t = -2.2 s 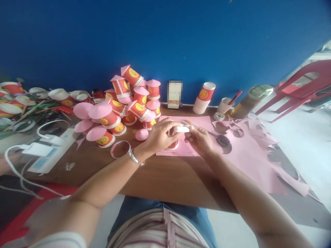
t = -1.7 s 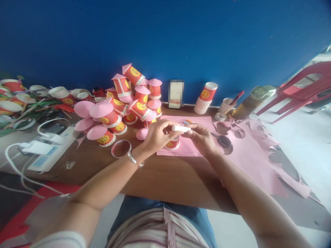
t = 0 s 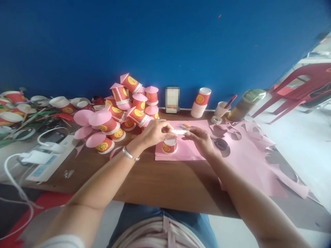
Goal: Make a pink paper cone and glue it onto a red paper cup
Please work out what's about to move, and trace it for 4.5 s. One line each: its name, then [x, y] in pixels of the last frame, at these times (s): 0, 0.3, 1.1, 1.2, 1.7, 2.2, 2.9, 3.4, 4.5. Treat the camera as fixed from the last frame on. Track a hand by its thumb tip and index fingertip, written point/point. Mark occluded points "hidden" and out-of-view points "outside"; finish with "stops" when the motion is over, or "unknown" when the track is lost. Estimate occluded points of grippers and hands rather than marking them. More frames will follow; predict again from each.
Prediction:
white glue stick: [180, 132] [183, 125] [197, 118] [198, 118] [196, 123] stops
pink paper cone: [140, 140] [140, 140] [140, 140] [140, 140] [142, 140] [143, 142] [148, 144] [148, 146] [176, 136]
left hand: [180, 136]/[173, 133] [169, 126]/[168, 117] [175, 152]/[173, 136] [176, 154]/[173, 138] [144, 143]/[142, 131] [143, 144]/[144, 138] [148, 148]/[148, 138] [148, 150]/[146, 145] [174, 133]/[172, 126]
right hand: [186, 133]/[185, 132] [189, 127]/[188, 127] [202, 119]/[201, 118] [202, 119]/[201, 118] [201, 126]/[199, 122] [197, 129]/[193, 125] [194, 130]/[191, 129] [194, 130]/[191, 130] [184, 137]/[188, 144]

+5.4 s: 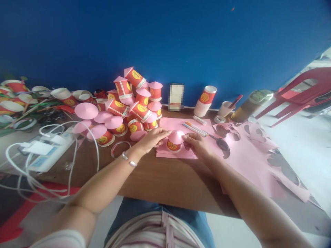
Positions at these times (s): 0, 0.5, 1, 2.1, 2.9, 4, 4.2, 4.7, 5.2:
left hand: [175, 132]/[166, 136] [174, 134]/[166, 138] [172, 135]/[166, 137] [172, 135]/[166, 138] [170, 133]/[169, 127] [171, 133]/[171, 126] [173, 136]/[172, 128] stops
right hand: [182, 136]/[186, 144] [181, 137]/[185, 145] [181, 138]/[185, 144] [182, 139]/[184, 144] [186, 132]/[186, 130] [182, 136]/[181, 125] [178, 140]/[176, 130] stops

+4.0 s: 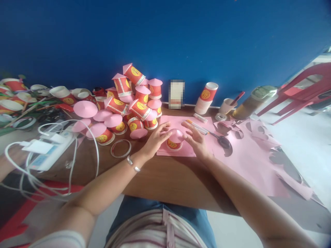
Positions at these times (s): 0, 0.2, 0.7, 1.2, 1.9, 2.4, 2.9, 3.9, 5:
left hand: [172, 131]/[171, 123] [174, 134]/[172, 125] [172, 134]/[172, 127] [172, 132]/[172, 128] [174, 136]/[176, 126] [166, 129]/[170, 121] [172, 133]/[170, 122] [173, 135]/[170, 122] [173, 138]/[172, 124]
right hand: [182, 134]/[182, 122] [178, 138]/[177, 128] [179, 137]/[177, 128] [179, 138]/[177, 130] [179, 139]/[176, 128] [187, 131]/[184, 124] [186, 132]/[183, 124] [184, 133]/[185, 120] [179, 139]/[183, 122]

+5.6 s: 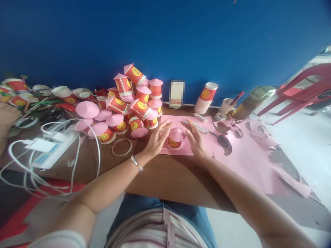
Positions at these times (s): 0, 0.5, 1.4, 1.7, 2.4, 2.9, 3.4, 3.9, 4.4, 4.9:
left hand: [170, 131]/[170, 121] [171, 130]/[173, 124] [175, 137]/[174, 124] [172, 133]/[172, 122] [167, 130]/[166, 125] [170, 131]/[167, 126] [167, 129]/[166, 125] [171, 131]/[170, 125] [176, 137]/[173, 126] [174, 136]/[170, 125]
right hand: [186, 131]/[185, 119] [182, 129]/[180, 120] [178, 137]/[182, 122] [179, 137]/[182, 122] [186, 106]/[178, 97] [183, 102]/[176, 91] [188, 114]/[188, 102] [181, 135]/[183, 120] [176, 139]/[180, 122] [182, 136]/[184, 122]

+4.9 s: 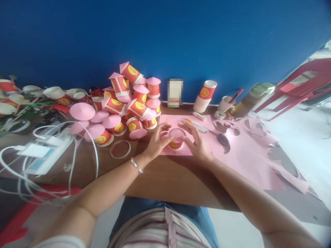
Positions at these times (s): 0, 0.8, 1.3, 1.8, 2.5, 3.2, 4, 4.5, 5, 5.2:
short red paper cup with yellow emblem: [175, 144] [175, 143] [175, 146] [176, 146] [172, 140] [172, 145] [171, 152] [171, 146] [174, 143] [174, 144]
pink paper cone: [177, 135] [177, 135] [178, 138] [178, 138] [173, 129] [170, 139] [174, 142] [172, 137] [173, 131] [174, 132]
left hand: [173, 136]/[169, 125] [180, 147]/[173, 127] [183, 151]/[180, 131] [182, 150]/[180, 131] [178, 142]/[167, 123] [177, 144]/[181, 126] [183, 152]/[186, 144] [176, 143]/[176, 123] [174, 139]/[172, 121] [170, 133]/[171, 121]
right hand: [181, 137]/[183, 123] [179, 140]/[182, 123] [173, 143]/[177, 122] [173, 142]/[176, 120] [174, 145]/[178, 127] unknown

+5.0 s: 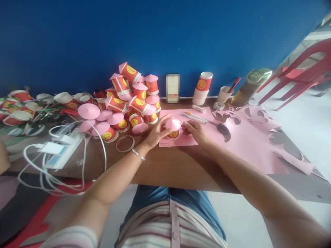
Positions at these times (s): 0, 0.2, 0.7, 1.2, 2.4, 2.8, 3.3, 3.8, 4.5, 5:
left hand: [173, 130]/[170, 114] [169, 124]/[169, 115] [170, 126]/[171, 117] [171, 126]/[172, 118] [172, 127]/[174, 116] [173, 127]/[174, 117] [171, 126]/[173, 114] [171, 127]/[174, 114] [170, 125]/[173, 114] [168, 124]/[172, 114]
right hand: [181, 124]/[181, 128] [182, 120]/[183, 132] [178, 126]/[181, 131] [178, 124]/[181, 130] [181, 122]/[179, 118] [175, 129]/[171, 117] [177, 129]/[177, 114] [175, 130]/[173, 116] [178, 126]/[173, 116] [181, 123]/[176, 114]

